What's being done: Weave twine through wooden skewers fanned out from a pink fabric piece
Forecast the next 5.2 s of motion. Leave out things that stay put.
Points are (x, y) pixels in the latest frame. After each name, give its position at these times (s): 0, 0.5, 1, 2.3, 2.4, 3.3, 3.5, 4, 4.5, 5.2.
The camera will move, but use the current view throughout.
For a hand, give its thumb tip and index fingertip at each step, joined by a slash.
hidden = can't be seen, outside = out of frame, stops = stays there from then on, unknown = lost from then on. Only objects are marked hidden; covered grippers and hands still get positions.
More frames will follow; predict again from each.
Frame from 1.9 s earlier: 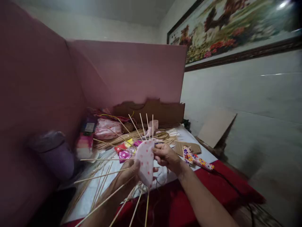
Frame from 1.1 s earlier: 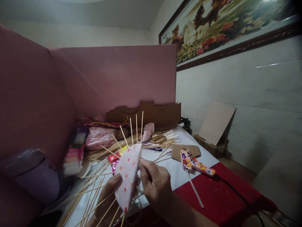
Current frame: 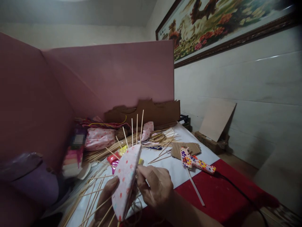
pink dotted fabric semicircle with fanned skewers: (126, 179) (124, 175) (124, 172) (119, 165) (119, 165) (117, 166) (117, 167) (113, 164) (116, 166) (114, 168)
jute twine: (137, 205) (131, 210) (128, 215) (123, 224) (123, 225) outside outside outside outside outside
left hand: (120, 179)/(128, 165) (118, 175)/(129, 162) (118, 174)/(128, 160) (115, 169)/(123, 161) (114, 169)/(123, 160) (114, 168)/(123, 155) (114, 167)/(126, 155) (111, 166)/(120, 154) (115, 168)/(123, 156) (113, 171)/(122, 159)
right hand: (140, 178)/(135, 172) (135, 182)/(130, 177) (131, 187)/(129, 185) (127, 200)/(122, 197) (127, 197)/(123, 198) (127, 204)/(120, 197) (127, 202)/(120, 195) (125, 196)/(125, 201) (131, 199)/(133, 187) (131, 194)/(130, 196)

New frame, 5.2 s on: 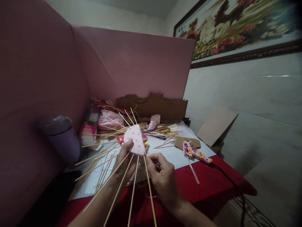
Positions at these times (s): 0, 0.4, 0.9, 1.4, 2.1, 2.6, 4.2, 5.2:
pink dotted fabric semicircle with fanned skewers: (134, 139) (134, 138) (135, 139) (132, 138) (128, 136) (125, 135) (148, 141) (155, 137)
jute twine: (146, 186) (144, 183) (145, 182) (142, 176) (143, 166) (143, 170) (148, 175) (147, 170)
right hand: (148, 159)/(146, 161) (148, 157)/(147, 161) (148, 157)/(147, 161) (146, 160)/(144, 164) (148, 181)/(144, 170) (153, 201)/(146, 189) (146, 136)/(149, 143) (154, 134)/(157, 140)

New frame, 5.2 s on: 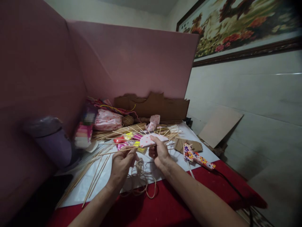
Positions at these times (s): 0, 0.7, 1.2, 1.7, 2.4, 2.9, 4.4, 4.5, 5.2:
pink dotted fabric semicircle with fanned skewers: (152, 140) (152, 141) (151, 142) (151, 141) (149, 140) (147, 137) (145, 135) (146, 136) (155, 140)
left hand: (137, 148)/(138, 150) (137, 150)/(137, 146) (138, 149)/(136, 148) (139, 153)/(138, 147) (134, 146)/(131, 144) (131, 144)/(130, 143) (128, 144)/(127, 144) (130, 144)/(129, 144) (138, 154)/(140, 148)
right hand: (151, 137)/(154, 143) (150, 138)/(153, 143) (149, 139)/(152, 144) (149, 139)/(152, 144) (149, 137)/(148, 141) (148, 136)/(146, 139) (149, 136)/(148, 139) (148, 137)/(145, 139) (147, 144)/(148, 147)

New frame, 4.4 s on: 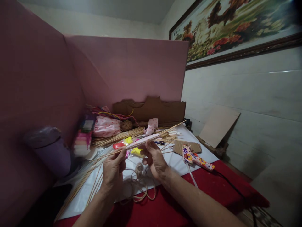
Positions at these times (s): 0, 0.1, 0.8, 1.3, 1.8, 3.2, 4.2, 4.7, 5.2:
pink dotted fabric semicircle with fanned skewers: (143, 140) (144, 141) (153, 144) (153, 145) (152, 144) stops
left hand: (127, 149)/(126, 150) (129, 150)/(128, 149) (137, 159)/(138, 153) (138, 158)/(138, 153) (138, 158)/(137, 155) (137, 157)/(138, 155) (138, 158)/(137, 155) (137, 158)/(137, 156) (135, 156)/(136, 156)
right hand: (147, 141)/(146, 143) (146, 141)/(143, 144) (145, 148)/(146, 151) (145, 149)/(147, 152) (145, 150)/(147, 153) (138, 153)/(139, 154) (138, 156)/(140, 156) (142, 147)/(143, 149) (141, 147)/(139, 150)

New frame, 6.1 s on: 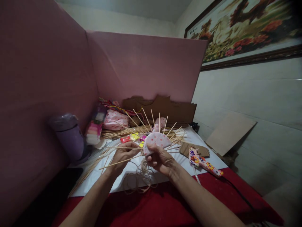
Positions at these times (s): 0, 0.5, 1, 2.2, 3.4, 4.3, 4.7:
jute twine: (145, 175) (143, 176) (141, 176) (124, 169) (141, 168) (140, 167) (134, 170)
left hand: (141, 148)/(140, 150) (142, 149)/(140, 151) (135, 147)/(129, 152) (120, 141)/(118, 144) (144, 141)/(142, 138) (147, 143)/(145, 146) (145, 144)/(144, 144)
right hand: (148, 146)/(147, 148) (148, 147)/(146, 149) (148, 147)/(148, 150) (151, 150)/(151, 152) stops

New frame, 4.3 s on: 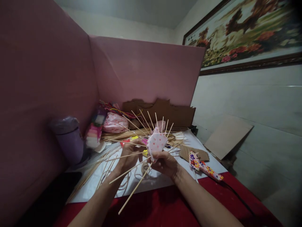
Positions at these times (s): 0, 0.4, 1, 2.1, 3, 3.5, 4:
jute twine: (142, 172) (136, 174) (139, 172) (138, 173) (133, 174) (131, 174) hidden
left hand: (149, 147)/(147, 149) (147, 148)/(146, 148) (150, 151)/(148, 148) (151, 149)/(151, 149) (144, 146)/(139, 155) (132, 143)/(128, 146) unknown
right hand: (153, 155)/(151, 156) (153, 154)/(150, 153) (157, 149)/(153, 152) (156, 153)/(152, 154) (155, 155)/(154, 156) (157, 151)/(158, 152) (153, 153)/(157, 153)

